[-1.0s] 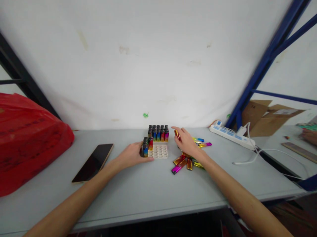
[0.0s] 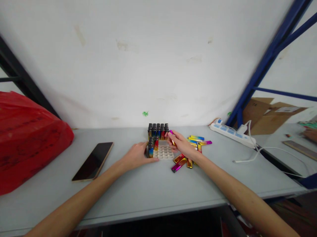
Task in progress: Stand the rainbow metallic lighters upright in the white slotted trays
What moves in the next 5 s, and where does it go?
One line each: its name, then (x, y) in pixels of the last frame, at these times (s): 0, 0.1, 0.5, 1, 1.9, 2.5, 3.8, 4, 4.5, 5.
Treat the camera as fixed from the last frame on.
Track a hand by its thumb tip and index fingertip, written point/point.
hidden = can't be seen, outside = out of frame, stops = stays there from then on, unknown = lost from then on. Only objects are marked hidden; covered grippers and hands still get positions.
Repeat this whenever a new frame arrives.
pink and gold lighter: (172, 138) (170, 138) (174, 139) (171, 143) (158, 146) stops
green and gold lighter: hidden hidden hidden hidden (179, 139) hidden (176, 133) (178, 136) (173, 140) (168, 141)
right hand: (168, 133)/(167, 138) (166, 134)/(169, 141) (167, 138)/(174, 145) (164, 142)/(171, 149) (156, 147)/(159, 147) (167, 137)/(170, 140) (174, 130)/(176, 134) (175, 128)/(174, 137) (166, 138)/(174, 146) (164, 142)/(166, 145)

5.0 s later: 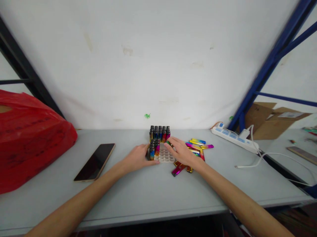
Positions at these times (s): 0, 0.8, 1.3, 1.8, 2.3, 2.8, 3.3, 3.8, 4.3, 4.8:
green and gold lighter: (169, 144) (157, 151) (157, 152) (157, 152) (157, 152) (157, 152) hidden hidden hidden hidden
pink and gold lighter: hidden (189, 145) (190, 145) (180, 136) (180, 136) (169, 142) (159, 152) (159, 153) (155, 154) (155, 154)
blue and gold lighter: hidden (183, 142) (183, 142) (183, 142) (183, 142) (183, 142) (183, 142) (183, 142) (183, 142) (183, 136)
right hand: (165, 144)/(167, 148) (154, 155)/(161, 153) (190, 146)/(190, 144) (177, 136)/(180, 141) (174, 134)/(179, 143) (166, 143)/(169, 148) (157, 156)/(160, 152) (156, 159)/(161, 155) (188, 139)/(188, 138) (185, 136)/(185, 134)

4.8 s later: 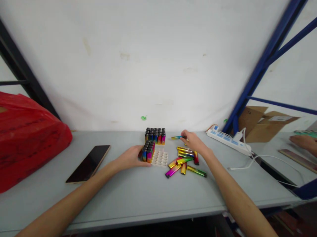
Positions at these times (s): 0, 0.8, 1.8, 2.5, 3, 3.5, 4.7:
blue and gold lighter: (178, 138) (172, 140) (169, 143) (160, 147) (158, 146) stops
blue and gold lighter: (194, 143) (194, 143) (194, 143) (194, 143) (194, 143) (193, 143) (186, 133)
right hand: (181, 138)/(181, 136) (165, 137)/(171, 145) (163, 141)/(166, 147) (156, 146)/(161, 150) (156, 149)/(159, 149) (191, 142)/(190, 137) (187, 131)/(185, 130)

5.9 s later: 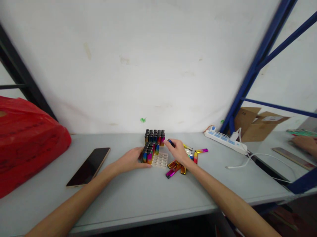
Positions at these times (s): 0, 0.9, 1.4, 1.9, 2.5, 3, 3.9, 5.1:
blue and gold lighter: (172, 143) (170, 146) (164, 151) (157, 150) stops
silver and gold lighter: hidden hidden hidden hidden (187, 149) (187, 151) (175, 139) (172, 141)
right hand: (164, 140)/(170, 149) (164, 144)/(168, 151) (159, 146)/(165, 152) (154, 152)/(159, 150) (185, 142)/(186, 142) (188, 148)/(188, 148) (177, 132)/(176, 136) (166, 140)/(172, 147)

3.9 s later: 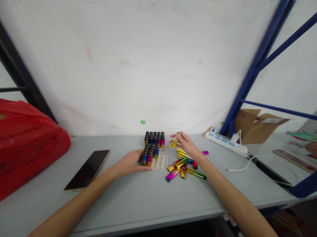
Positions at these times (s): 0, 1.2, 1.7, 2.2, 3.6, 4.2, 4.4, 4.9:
silver and gold lighter: (175, 141) (172, 144) (173, 143) (159, 155) (156, 156) stops
pink and gold lighter: (204, 153) (204, 153) (204, 153) (204, 153) (201, 152) (174, 144) (169, 149) (167, 152)
right hand: (176, 135)/(176, 138) (166, 142)/(172, 150) (166, 141)/(170, 148) (158, 151)/(163, 157) (203, 156)/(204, 154) (173, 140)/(173, 144) (166, 143)/(165, 149) (162, 151)/(169, 157)

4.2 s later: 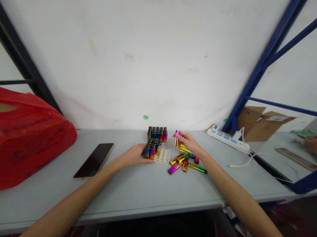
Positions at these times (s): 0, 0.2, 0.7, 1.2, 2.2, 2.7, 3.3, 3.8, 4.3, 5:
pink and gold lighter: (177, 138) (172, 143) (170, 146) (167, 145) (158, 151) (159, 151) (159, 151) (159, 151) (159, 151) hidden
silver and gold lighter: (187, 147) (187, 147) (187, 147) (187, 147) (187, 147) (185, 147) (185, 132) (173, 139) (171, 143) (161, 152)
right hand: (175, 135)/(175, 139) (169, 138)/(168, 143) (164, 145)/(171, 151) (162, 145)/(165, 149) (155, 154)/(161, 155) (186, 146)/(186, 145) (185, 128)/(186, 132) (168, 137)/(171, 144) (165, 141)/(171, 149) (160, 150)/(164, 154)

